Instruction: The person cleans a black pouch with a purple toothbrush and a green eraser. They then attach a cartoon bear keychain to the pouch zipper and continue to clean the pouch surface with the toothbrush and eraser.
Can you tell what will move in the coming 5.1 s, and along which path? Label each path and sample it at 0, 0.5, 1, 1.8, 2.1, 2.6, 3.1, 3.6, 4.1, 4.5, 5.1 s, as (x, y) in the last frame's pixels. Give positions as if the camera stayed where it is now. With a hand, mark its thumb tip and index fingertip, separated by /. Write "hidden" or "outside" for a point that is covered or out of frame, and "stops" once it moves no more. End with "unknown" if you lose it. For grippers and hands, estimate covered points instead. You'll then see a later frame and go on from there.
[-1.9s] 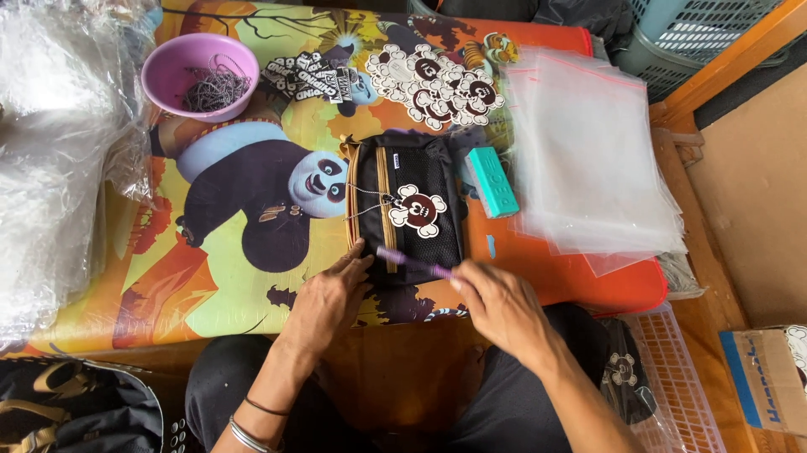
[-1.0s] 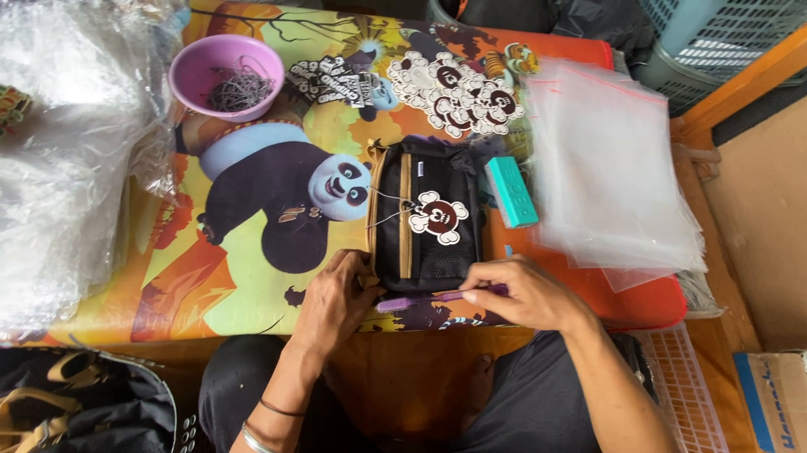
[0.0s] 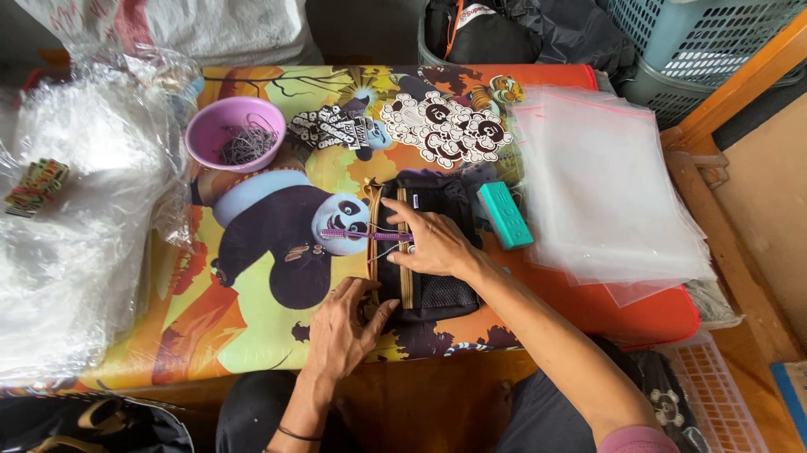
purple toothbrush: (376, 235) (418, 182) (407, 194) (470, 190) (440, 204) (495, 225) (497, 248) (529, 273) (479, 340) (553, 319) (517, 267)
black pouch with bear tag: (426, 249) (421, 248) (423, 248) (433, 248) (431, 248) (425, 247) (426, 246) (427, 246) (426, 246) (426, 246) (410, 234)
left hand: (395, 301)/(378, 289) (395, 302)/(377, 289) (398, 304)/(380, 288) (445, 287)/(416, 224) (443, 284)/(414, 223) (438, 283)/(409, 222) (438, 287)/(407, 223) (435, 283)/(406, 220) (417, 263)/(407, 222) (415, 264)/(407, 222) (402, 250)/(392, 205)
right hand: (391, 259)/(383, 198) (423, 205)/(435, 214) (437, 194)/(450, 201) (483, 214)/(480, 208) (454, 221)/(451, 220) (512, 240)/(511, 242) (514, 266)/(504, 271) (533, 292)/(534, 293) (490, 360)/(487, 354) (565, 345)/(565, 337) (538, 289)/(537, 289)

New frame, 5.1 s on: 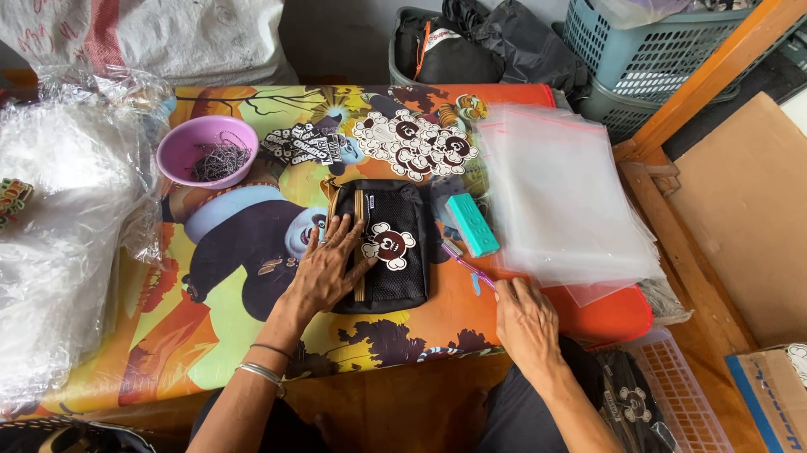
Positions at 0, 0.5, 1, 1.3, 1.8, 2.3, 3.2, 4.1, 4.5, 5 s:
purple toothbrush: (477, 272) (384, 225) (404, 226) stops
green eraser block: (472, 224) (472, 224) (472, 224) (460, 212) (386, 231) (384, 246) (467, 217) (460, 207) stops
left hand: (373, 261)/(363, 218) (378, 279)/(373, 237) (376, 283)/(377, 246) (378, 283)/(375, 256) (376, 286)/(371, 255) (377, 285)/(373, 253) (376, 281)/(376, 256) (377, 289)/(358, 239) (361, 275)/(335, 237) (351, 267)/(325, 242)
right hand: (503, 294)/(502, 294) (447, 267)/(440, 262) (454, 262)/(465, 258) (464, 236)/(474, 218) (386, 255)/(394, 233) (394, 275)/(397, 251) (453, 258)/(450, 245) (445, 251)/(455, 217) (456, 262)/(463, 248) (375, 260)/(373, 216)

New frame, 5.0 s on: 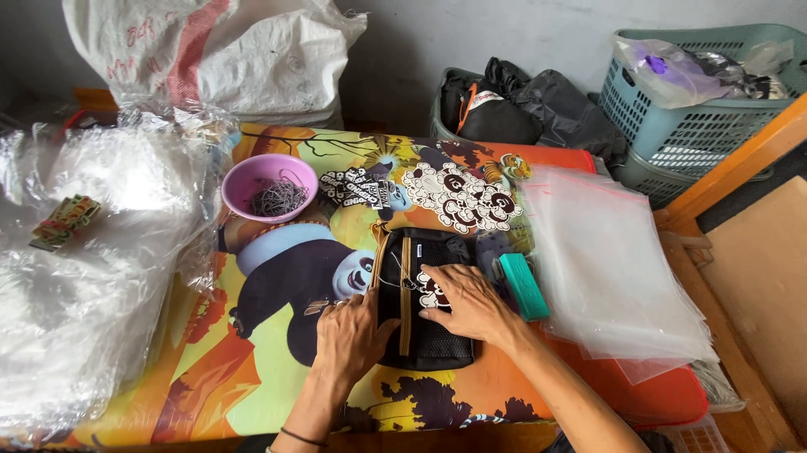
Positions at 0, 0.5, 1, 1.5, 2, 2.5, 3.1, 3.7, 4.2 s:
left hand: (397, 318)/(372, 289) (385, 319)/(368, 298) (380, 309)/(372, 294) stops
right hand: (422, 314)/(423, 268) (464, 281)/(465, 279) (481, 285)/(479, 278) (485, 285)/(483, 279) (482, 286)/(481, 280) (482, 287)/(480, 281) (511, 266)/(511, 260) (458, 320)/(464, 277) (451, 316)/(454, 272)

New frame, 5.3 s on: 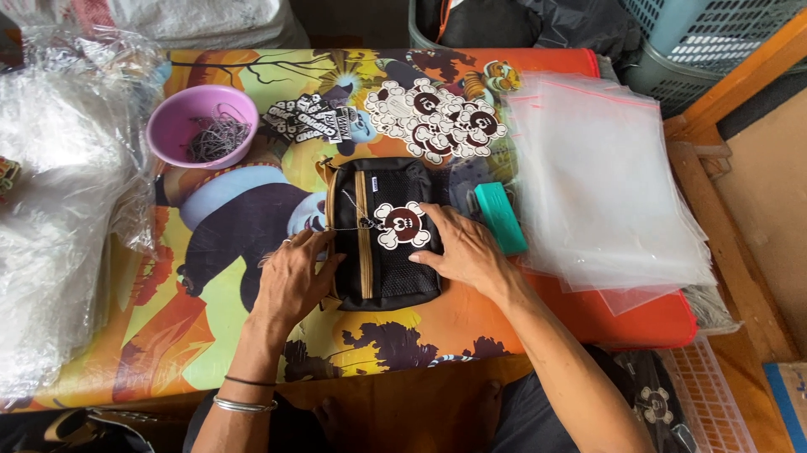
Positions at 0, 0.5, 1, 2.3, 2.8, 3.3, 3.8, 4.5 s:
right hand: (415, 258)/(418, 205) (414, 258)/(418, 207) (417, 259)/(418, 208) (429, 258)/(427, 215) (560, 268)/(583, 220) (570, 262)/(564, 256) (570, 264)/(565, 261) (564, 272)/(558, 264)

